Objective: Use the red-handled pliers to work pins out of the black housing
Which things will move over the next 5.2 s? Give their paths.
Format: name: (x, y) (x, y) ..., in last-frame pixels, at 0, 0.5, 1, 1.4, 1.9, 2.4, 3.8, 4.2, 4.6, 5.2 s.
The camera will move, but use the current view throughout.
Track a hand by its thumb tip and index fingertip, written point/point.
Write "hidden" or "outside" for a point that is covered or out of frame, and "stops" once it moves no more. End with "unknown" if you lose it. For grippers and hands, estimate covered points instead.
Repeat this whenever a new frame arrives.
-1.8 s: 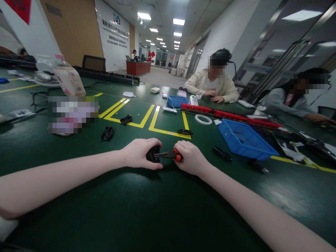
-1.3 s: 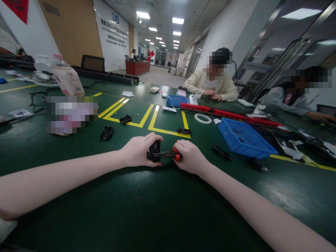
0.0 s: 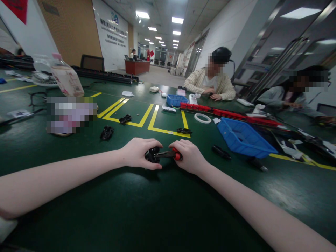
red-handled needle-nose pliers: (176, 154) (175, 154) (176, 154) (176, 154) (177, 152) (201, 148) (196, 167) stops
black plastic housing: (153, 155) (153, 154) (153, 153) (153, 152) (154, 152) (154, 154) (163, 170) (165, 168) stops
left hand: (161, 166)/(162, 149) (161, 166)/(164, 144) (161, 166)/(165, 144) (160, 165)/(165, 143) (162, 163)/(166, 142) (162, 166)/(164, 146) (166, 175)/(164, 170) (169, 173)/(163, 166) (173, 172)/(167, 165) (174, 173)/(167, 165)
right hand: (175, 155)/(170, 150) (176, 155)/(171, 151) (176, 154)/(171, 151) (175, 156)/(173, 152) (175, 154)/(172, 149) (195, 147)/(193, 146) (186, 173)/(190, 160) (187, 170)/(193, 164) stops

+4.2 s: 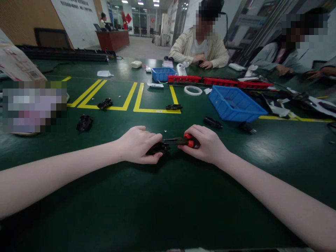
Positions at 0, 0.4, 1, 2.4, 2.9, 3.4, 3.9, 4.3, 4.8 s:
left hand: (161, 153)/(156, 146) (165, 151)/(159, 144) (167, 151)/(159, 144) (166, 151)/(176, 133) (166, 152)/(174, 137) (166, 151)/(172, 137) (165, 153)/(176, 136) (167, 154)/(174, 134) (167, 154)/(173, 134)
right hand: (180, 146)/(186, 139) (179, 147)/(187, 140) (179, 148)/(188, 141) (182, 144)/(188, 142) (181, 144)/(187, 142) (183, 143)/(188, 141) (182, 143)/(188, 144) (183, 144)/(189, 146) (183, 144)/(190, 146)

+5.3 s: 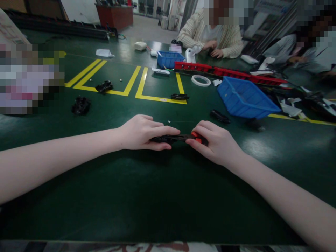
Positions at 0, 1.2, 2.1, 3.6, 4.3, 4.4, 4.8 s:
red-handled needle-nose pliers: (196, 137) (199, 133) (193, 122) (184, 128) (189, 131) (188, 132) (186, 132)
black plastic housing: (163, 139) (159, 131) (153, 124) (147, 131) stops
left hand: (171, 147)/(178, 132) (161, 131)/(165, 130) (159, 130)/(161, 128) (154, 140)/(159, 127) (154, 142)/(156, 127) (153, 143)/(156, 127) (154, 142)/(155, 130)
right hand: (187, 140)/(194, 139) (208, 144)/(205, 121) (202, 131)/(204, 116) (190, 137)/(197, 122) (194, 141)/(198, 120) (194, 142)/(197, 120) (191, 143)/(195, 121)

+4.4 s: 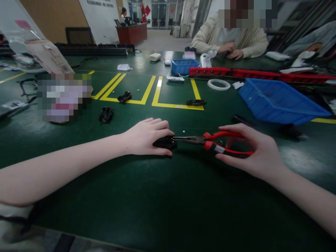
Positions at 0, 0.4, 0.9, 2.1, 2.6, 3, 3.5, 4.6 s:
left hand: (171, 152)/(173, 135) (172, 151)/(172, 138) (172, 152)/(173, 139) (173, 146)/(172, 138) (172, 149)/(173, 137) (173, 148)/(174, 138) (172, 149)/(175, 139) (171, 148)/(185, 129)

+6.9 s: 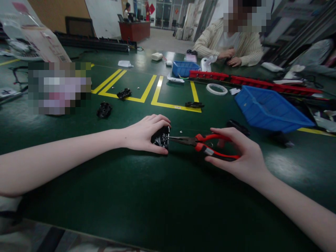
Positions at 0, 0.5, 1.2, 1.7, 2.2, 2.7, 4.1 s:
left hand: (167, 153)/(172, 128) (166, 154)/(174, 129) (168, 153)/(174, 128) (166, 155)/(174, 128) (167, 154)/(174, 127) (168, 153)/(175, 131) (168, 146)/(173, 135)
right hand: (205, 156)/(209, 129) (202, 156)/(205, 130) (202, 157)/(206, 133) (201, 158)/(204, 135) (202, 157)/(205, 134) (203, 157)/(206, 133) (203, 153)/(208, 127)

